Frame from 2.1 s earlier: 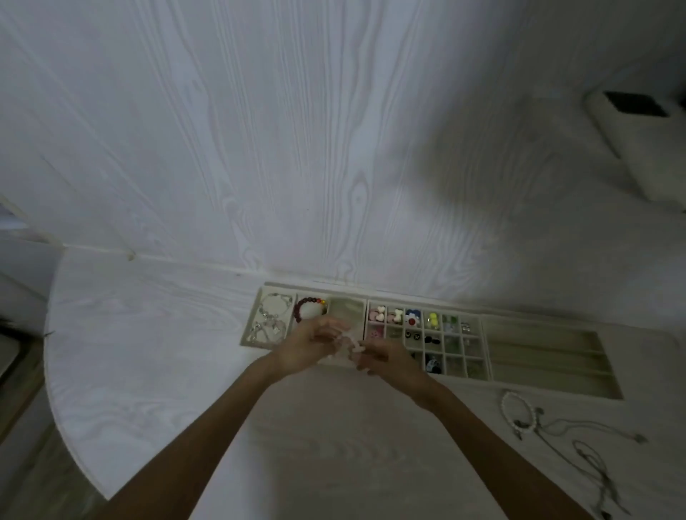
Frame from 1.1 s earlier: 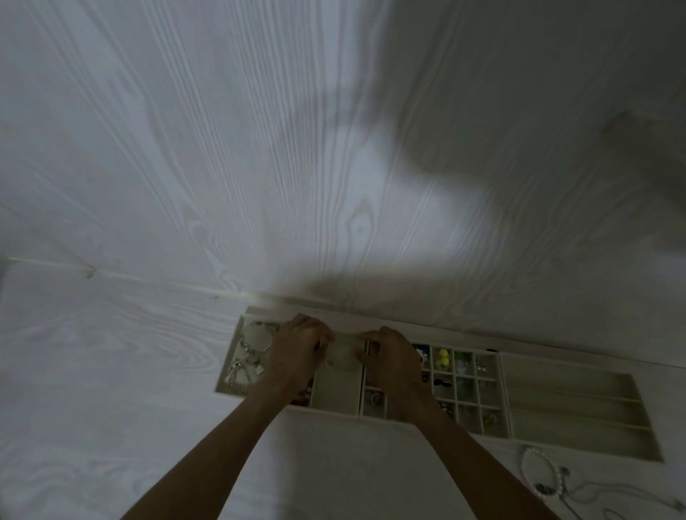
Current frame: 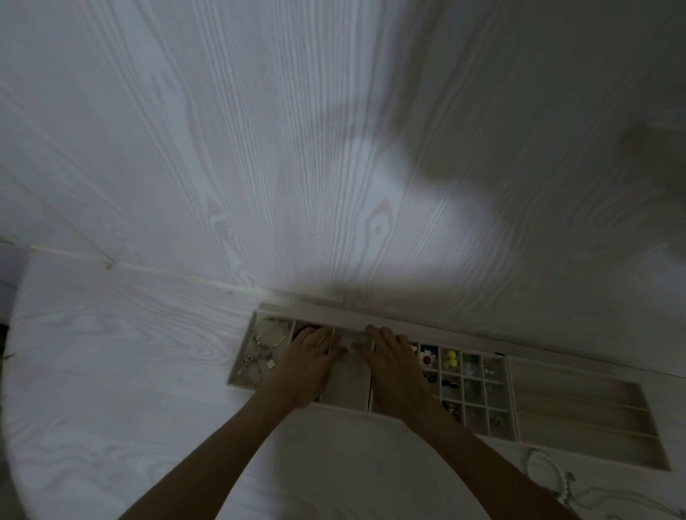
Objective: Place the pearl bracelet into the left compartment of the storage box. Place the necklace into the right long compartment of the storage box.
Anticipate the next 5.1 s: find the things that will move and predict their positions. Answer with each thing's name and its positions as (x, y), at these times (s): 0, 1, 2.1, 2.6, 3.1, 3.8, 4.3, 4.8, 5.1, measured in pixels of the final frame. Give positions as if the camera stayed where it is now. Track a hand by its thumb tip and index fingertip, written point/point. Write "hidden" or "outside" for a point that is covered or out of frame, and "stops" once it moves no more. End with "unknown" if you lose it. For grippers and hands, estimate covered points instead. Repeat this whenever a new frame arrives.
white pearl bracelet: (547, 476) (547, 476) (378, 410) (346, 386) stops
left hand: (320, 390)/(337, 364) (490, 484)/(503, 476) (362, 405)/(367, 401) (330, 383)/(329, 368) (320, 450)/(331, 424) (325, 406)/(341, 388) (352, 400)/(365, 395) (529, 487)/(534, 487) (542, 474)/(546, 470)
right hand: (378, 390)/(363, 349) (543, 497)/(541, 474) (393, 421)/(390, 407) (358, 384)/(358, 373) (378, 415)/(360, 393) (377, 443)/(358, 416) (435, 453)/(421, 442) outside (612, 504)/(596, 482)

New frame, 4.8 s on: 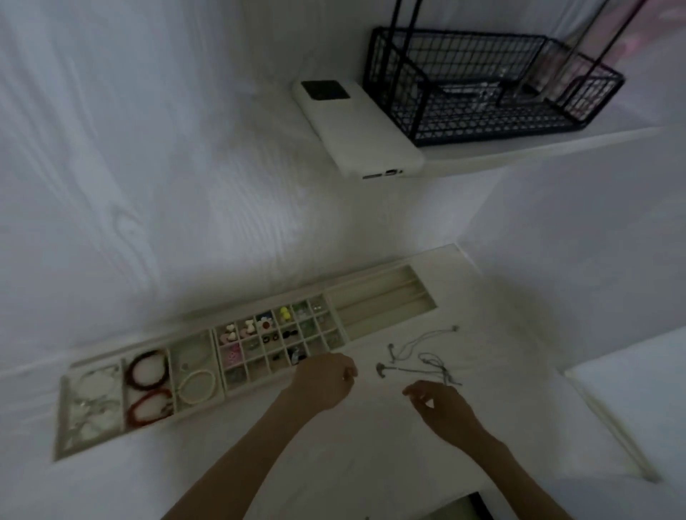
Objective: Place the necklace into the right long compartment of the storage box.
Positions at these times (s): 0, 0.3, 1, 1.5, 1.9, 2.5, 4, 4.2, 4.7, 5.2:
thin silver chain necklace: (422, 338) (422, 338) (421, 338) (407, 328) (395, 291) (392, 270) (372, 286) stops
left hand: (350, 364)/(358, 364) (368, 354)/(374, 350) (381, 367)/(373, 338) (402, 337)/(406, 340) (387, 300)/(392, 304) (370, 288)/(371, 280) (336, 293)/(333, 297) (334, 291)/(328, 295) stops
right hand: (412, 396)/(403, 396) (410, 344)/(402, 338) (379, 350)/(381, 351) (422, 300)/(422, 305) (427, 273)/(427, 274) (426, 258)/(423, 251) (408, 273)/(406, 274) (408, 272)/(412, 275) (404, 275)/(402, 272) (421, 267)/(401, 273)

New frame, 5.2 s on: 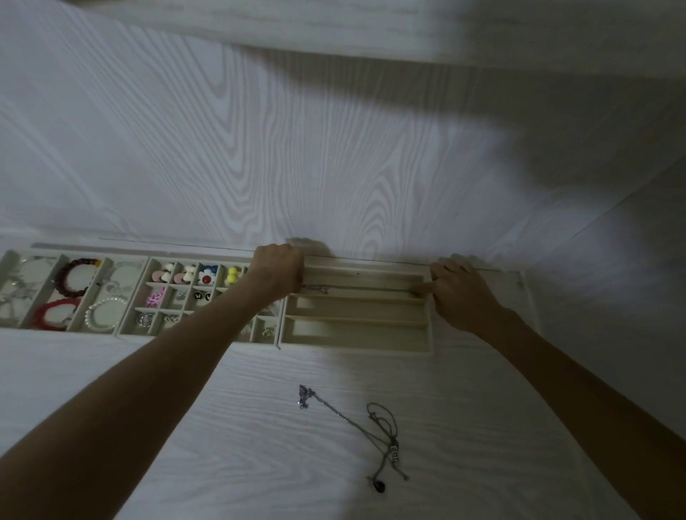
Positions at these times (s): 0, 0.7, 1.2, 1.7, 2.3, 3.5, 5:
dark silver chain necklace: (346, 419) (346, 419) (332, 407) (340, 411) (343, 405) (347, 294) (353, 310)
left hand: (299, 277)/(295, 271) (306, 286)/(305, 283) (308, 405)/(313, 382) (328, 435)/(333, 404) (319, 407)/(321, 407) (295, 272)/(300, 277) (288, 291)/(286, 284)
right hand: (437, 287)/(407, 284) (430, 303)/(418, 303) (334, 418)/(340, 399) (336, 410)/(336, 418) (356, 419)/(355, 410) (384, 331)/(377, 339) (405, 308)/(406, 302)

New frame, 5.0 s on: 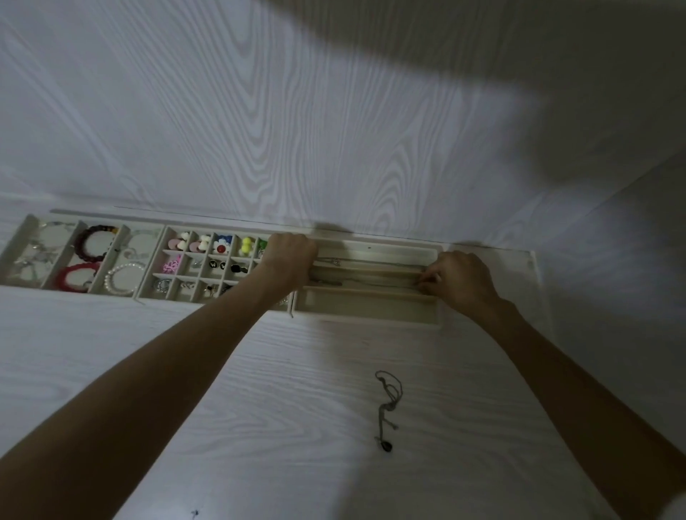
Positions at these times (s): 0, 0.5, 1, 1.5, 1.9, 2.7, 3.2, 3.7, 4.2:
dark silver chain necklace: (364, 283) (368, 286) (369, 287) (369, 287) (379, 293) stops
left hand: (301, 262)/(300, 255) (309, 265)/(311, 261) (319, 292)/(319, 274) (316, 289)/(314, 275) (323, 257)/(318, 248) (315, 254)/(309, 240) (358, 390)/(369, 382) (350, 429)/(371, 401) (350, 437)/(381, 398)
right hand: (415, 282)/(417, 276) (454, 280)/(439, 274) (449, 308)/(419, 277) (448, 303)/(417, 280) (449, 282)/(425, 257) (450, 276)/(428, 253) (383, 427)/(394, 420) (372, 455)/(389, 434) (381, 434)/(370, 427)

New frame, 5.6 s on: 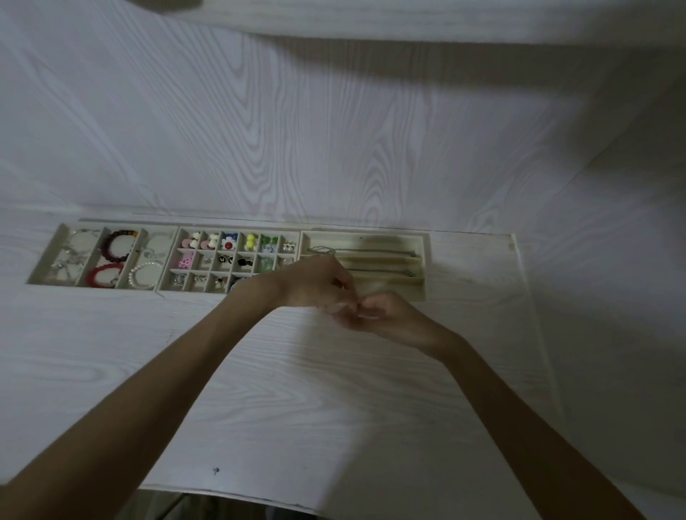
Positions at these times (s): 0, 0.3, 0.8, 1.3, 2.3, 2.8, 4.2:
necklace with black pendant: (355, 301) (371, 300) (398, 288) (360, 290) stops
left hand: (359, 298)/(355, 309) (337, 289)/(330, 301) (350, 276)/(360, 285) (311, 281)/(309, 280) (311, 283)/(306, 276) (307, 278)/(299, 265) (301, 279)/(306, 279)
right hand: (339, 320)/(333, 317) (391, 313)/(377, 317) (446, 289)/(433, 287) (405, 295)/(401, 290) (407, 286)/(405, 282) (410, 284)/(410, 282) (418, 287)/(405, 285)

